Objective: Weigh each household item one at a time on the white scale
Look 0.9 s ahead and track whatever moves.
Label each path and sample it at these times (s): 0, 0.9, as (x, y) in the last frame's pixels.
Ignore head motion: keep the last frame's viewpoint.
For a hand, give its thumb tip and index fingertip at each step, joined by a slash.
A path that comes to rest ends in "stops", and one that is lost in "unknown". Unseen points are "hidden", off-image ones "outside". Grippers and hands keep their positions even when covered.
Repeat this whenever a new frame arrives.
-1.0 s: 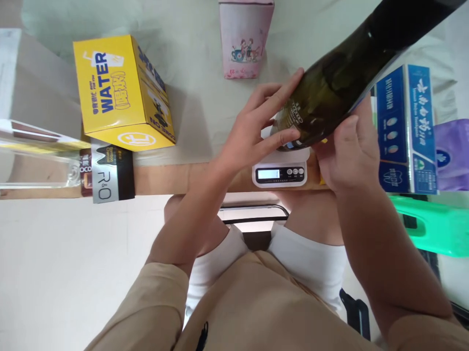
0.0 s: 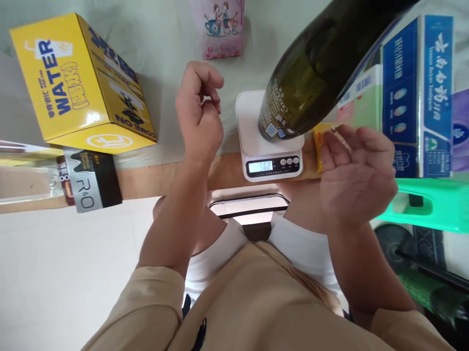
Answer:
left hand: (222, 88)/(220, 91) (235, 64)/(233, 110)
right hand: (368, 155)/(349, 134) (433, 138)/(426, 79)

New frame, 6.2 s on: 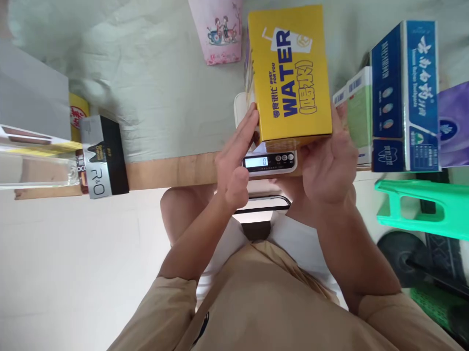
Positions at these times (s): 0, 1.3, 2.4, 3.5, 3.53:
yellow WATER box: (288, 76) (284, 85) (284, 85) (280, 78) (284, 76)
left hand: (234, 173)/(262, 114) (209, 127)/(214, 127) (203, 143)/(216, 150) unknown

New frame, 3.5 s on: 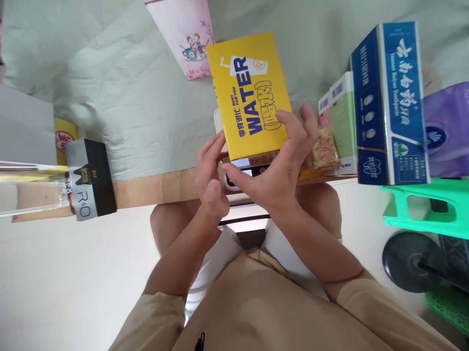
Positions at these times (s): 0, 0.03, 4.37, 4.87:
yellow WATER box: (249, 97) (249, 97) hidden outside
black and silver R&O toothpaste box: (91, 179) (91, 179) (66, 174) (113, 137)

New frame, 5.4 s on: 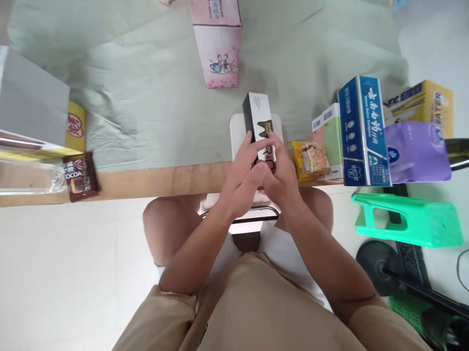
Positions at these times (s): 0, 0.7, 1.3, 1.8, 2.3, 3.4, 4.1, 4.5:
black and silver R&O toothpaste box: (259, 129) (261, 134) (261, 134) (261, 134) (262, 135) (454, 123) (397, 135) (374, 141)
left hand: (267, 163)/(279, 145) (209, 151)/(209, 168) (206, 141)/(203, 160) (197, 144)/(217, 159) (201, 143)/(219, 163) (210, 144)/(223, 161) (202, 143)/(217, 159) (146, 145)/(183, 165)
right hand: (258, 163)/(263, 132) (289, 194)/(282, 170) (287, 184)/(286, 161) (275, 182)/(284, 165) (256, 172)/(275, 154) (386, 181)/(396, 150) (371, 179)/(425, 144) (316, 201)/(327, 186)

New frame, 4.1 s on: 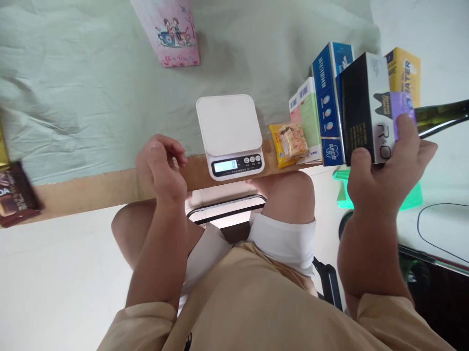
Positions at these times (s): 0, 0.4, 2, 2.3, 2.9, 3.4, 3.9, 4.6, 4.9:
black and silver R&O toothpaste box: (369, 109) (348, 115) stops
brown cocoa snack packet: (16, 193) (16, 193) (165, 136) (229, 121) (229, 123) (230, 129) (230, 129) (226, 125) (225, 126)
left hand: (155, 137)/(181, 154) (64, 147)/(136, 168) (162, 172)/(172, 159) (231, 137)/(235, 116) (241, 135)/(242, 105) (163, 131)/(158, 131) (162, 122)/(181, 142) (172, 143)/(167, 142) (171, 142)/(166, 142)
right hand: (347, 158)/(395, 116) (292, 190)/(302, 173) (178, 179)/(167, 162) (242, 150)/(234, 137) (257, 148)/(249, 135) (291, 165)/(278, 167) (286, 170)/(279, 170) (214, 137)/(226, 124) (220, 140)/(229, 124)

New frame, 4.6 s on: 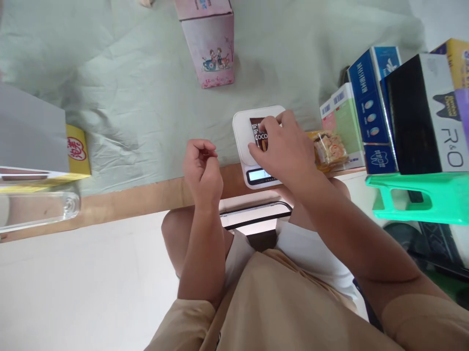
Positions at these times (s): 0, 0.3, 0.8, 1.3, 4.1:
brown cocoa snack packet: (263, 134) (263, 134) (343, 145) (334, 137) (343, 152)
clear plastic bottle with green label: (33, 209) (33, 209) (33, 209) (33, 209) (289, 105)
left hand: (217, 152)/(213, 152) (216, 152)/(214, 152) (215, 153)/(213, 156) (214, 152)/(213, 156) (237, 189)/(276, 123)
right hand: (249, 145)/(261, 132) (254, 147)/(264, 132) (334, 157)/(343, 150) (327, 151)/(330, 142) unknown

